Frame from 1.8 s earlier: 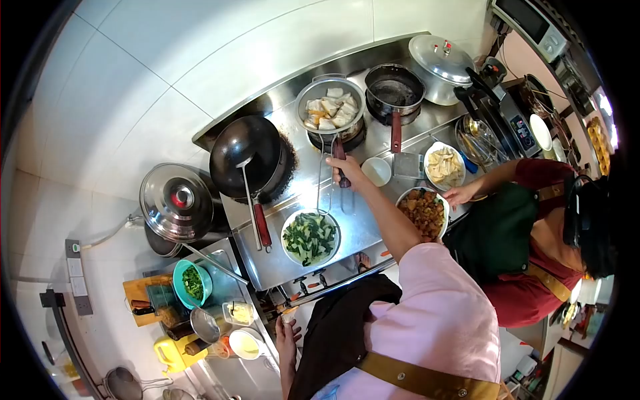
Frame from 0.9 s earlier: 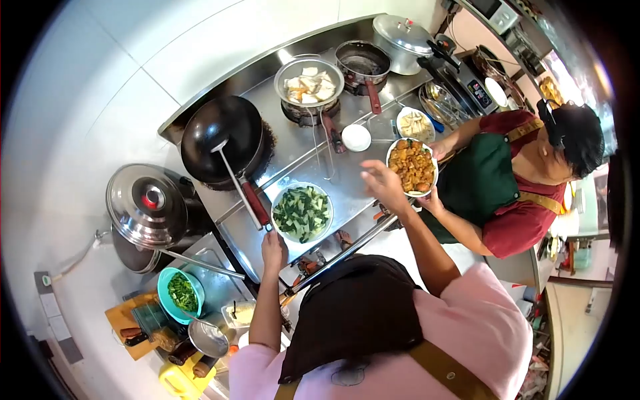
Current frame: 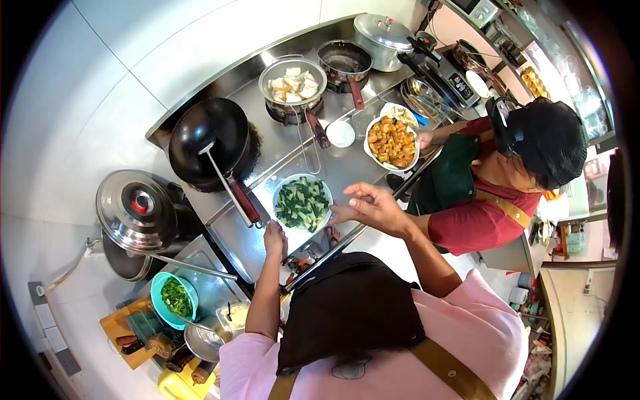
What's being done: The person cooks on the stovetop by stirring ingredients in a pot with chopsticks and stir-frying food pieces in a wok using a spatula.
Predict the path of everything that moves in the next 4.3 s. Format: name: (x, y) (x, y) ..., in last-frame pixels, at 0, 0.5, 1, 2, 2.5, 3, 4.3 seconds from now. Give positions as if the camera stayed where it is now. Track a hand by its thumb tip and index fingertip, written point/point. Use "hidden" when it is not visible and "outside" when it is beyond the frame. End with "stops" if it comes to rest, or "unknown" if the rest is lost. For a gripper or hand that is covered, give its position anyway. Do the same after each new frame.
pair of wooden chopsticks: hidden hidden hidden (425, 100) (423, 101) (446, 114) (449, 108)
pinkish-brown cleaning cloth: hidden hidden (387, 149) (387, 149) (387, 149) (386, 149) (354, 124)
left hand: (272, 221)/(280, 224) (268, 245)/(276, 247) (254, 245)/(258, 242) (288, 257)/(284, 256) (359, 190)/(355, 186) (403, 145)/(404, 138) (364, 123)/(357, 114)
right hand: (353, 203)/(347, 195) (314, 209)/(318, 210) (250, 210)/(254, 192) (431, 124)/(433, 123) (430, 114)/(431, 114) (455, 138)/(453, 139) (457, 132)/(452, 134)

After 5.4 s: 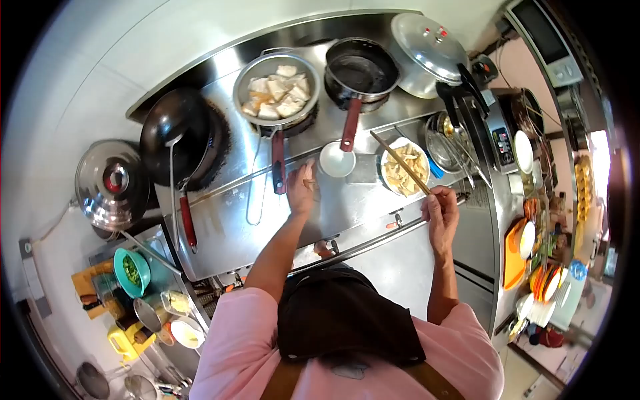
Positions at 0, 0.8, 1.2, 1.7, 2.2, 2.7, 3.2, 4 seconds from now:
pair of wooden chopsticks: (401, 163) (314, 186) (323, 200) (286, 103) (287, 91) (292, 100) (211, 109) (290, 81)
pinkish-brown cleaning cloth: (306, 180) (265, 219) (244, 239) (329, 215) stops
left hand: (305, 176)/(307, 165) (264, 224)/(261, 215) (240, 245)/(240, 236) (289, 233)/(287, 216) (225, 303)/(217, 297) (226, 300)/(220, 293) stops
right hand: (433, 195)/(433, 191) (364, 195)/(363, 194) (372, 202)/(374, 201) (296, 91)/(299, 88) (278, 86)/(281, 90) (294, 88)/(293, 93) (213, 97)/(212, 100) (295, 71)/(293, 77)

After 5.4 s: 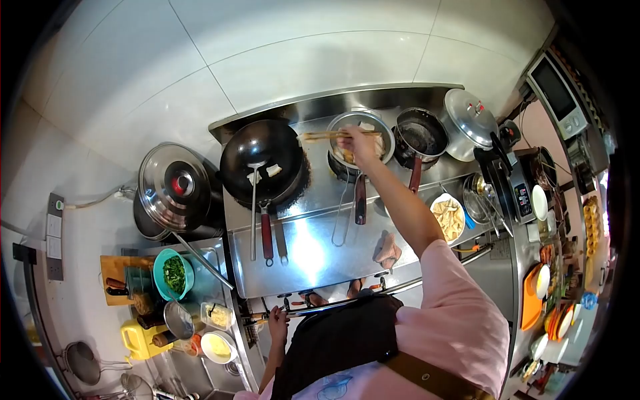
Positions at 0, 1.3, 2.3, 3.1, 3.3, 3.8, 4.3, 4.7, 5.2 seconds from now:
pair of wooden chopsticks: (338, 135) (352, 132) (364, 139) (365, 149) (375, 143) (372, 145) (355, 138) (366, 152) (364, 152)
right hand: (351, 126)/(347, 128) (359, 125)/(354, 128) (378, 133)/(372, 134) (371, 143)/(368, 145) (384, 135)/(380, 137) (370, 137)/(367, 139) (367, 131)/(362, 133) (367, 146)/(363, 146) (365, 145)/(363, 143)

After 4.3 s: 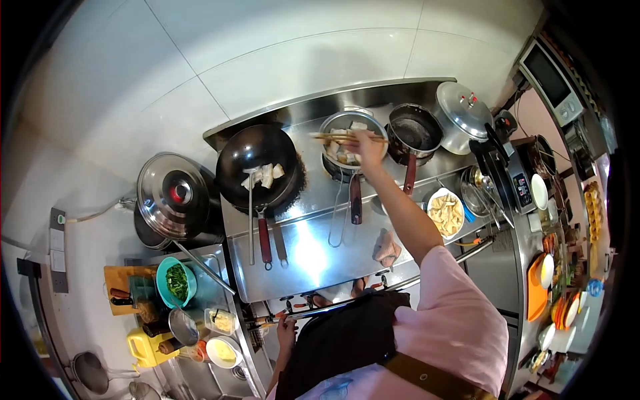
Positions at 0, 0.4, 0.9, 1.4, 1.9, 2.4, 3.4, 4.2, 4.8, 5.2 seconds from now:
pair of wooden chopsticks: (346, 138) (358, 152) (356, 151) (354, 146) (348, 132) (369, 149) (371, 143) (327, 140) (370, 135) (371, 128)
right hand: (357, 130)/(353, 132) (358, 145)/(355, 145) (357, 144)/(355, 143) (356, 139)/(354, 142) (347, 125)/(343, 126) (367, 145)/(366, 145) (371, 134)/(369, 135) (340, 130)/(336, 131) (377, 130)/(377, 131) (380, 119)/(375, 123)

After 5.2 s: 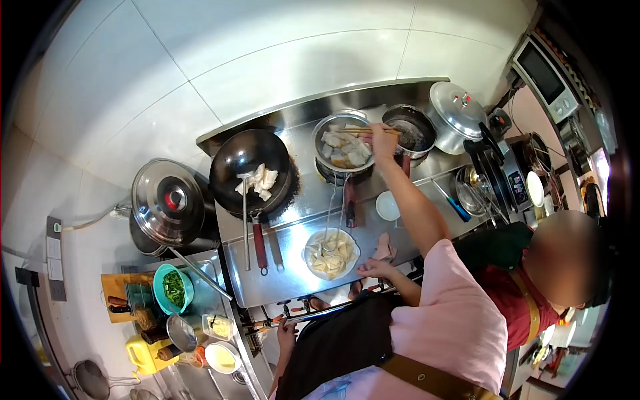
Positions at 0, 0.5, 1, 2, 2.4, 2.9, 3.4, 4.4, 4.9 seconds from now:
pair of wooden chopsticks: (364, 131) (381, 139) (380, 155) (372, 144) (294, 148) (370, 131) (375, 151) (379, 149) (370, 151)
right hand: (373, 121)/(368, 125) (387, 130)/(383, 133) (380, 147)/(376, 150) (378, 136)/(372, 139) (296, 141)/(293, 145) (375, 121)/(371, 123) (372, 142)/(370, 145) (378, 142)/(375, 144) (372, 144)/(370, 146)

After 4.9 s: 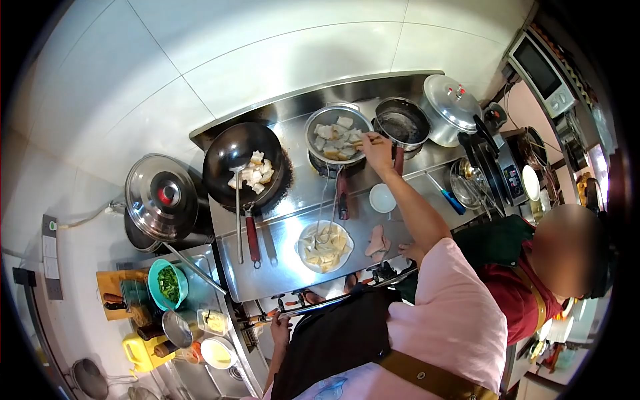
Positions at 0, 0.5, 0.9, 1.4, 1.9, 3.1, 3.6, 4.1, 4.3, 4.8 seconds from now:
pair of wooden chopsticks: (362, 143) (352, 120) (371, 137) (353, 131) (360, 134) (398, 137) (414, 134) (402, 131) (396, 133) (396, 133)
left hand: (285, 316)/(280, 311) (284, 314)/(278, 308) (288, 316)/(282, 310) (289, 318)/(283, 313) (291, 323)/(284, 318) (285, 324)/(281, 318) (293, 318)/(286, 311) (286, 322)/(280, 314) (283, 315)/(280, 309) (295, 304)/(295, 299)
right hand: (364, 135)/(362, 138) (352, 111)/(347, 115) (372, 133)/(372, 134) (352, 124)/(348, 127) (361, 128)/(358, 131) (402, 136)/(398, 136) (421, 130)/(420, 130) (402, 136)/(407, 128) (396, 175)/(397, 168) (327, 283)/(329, 279)

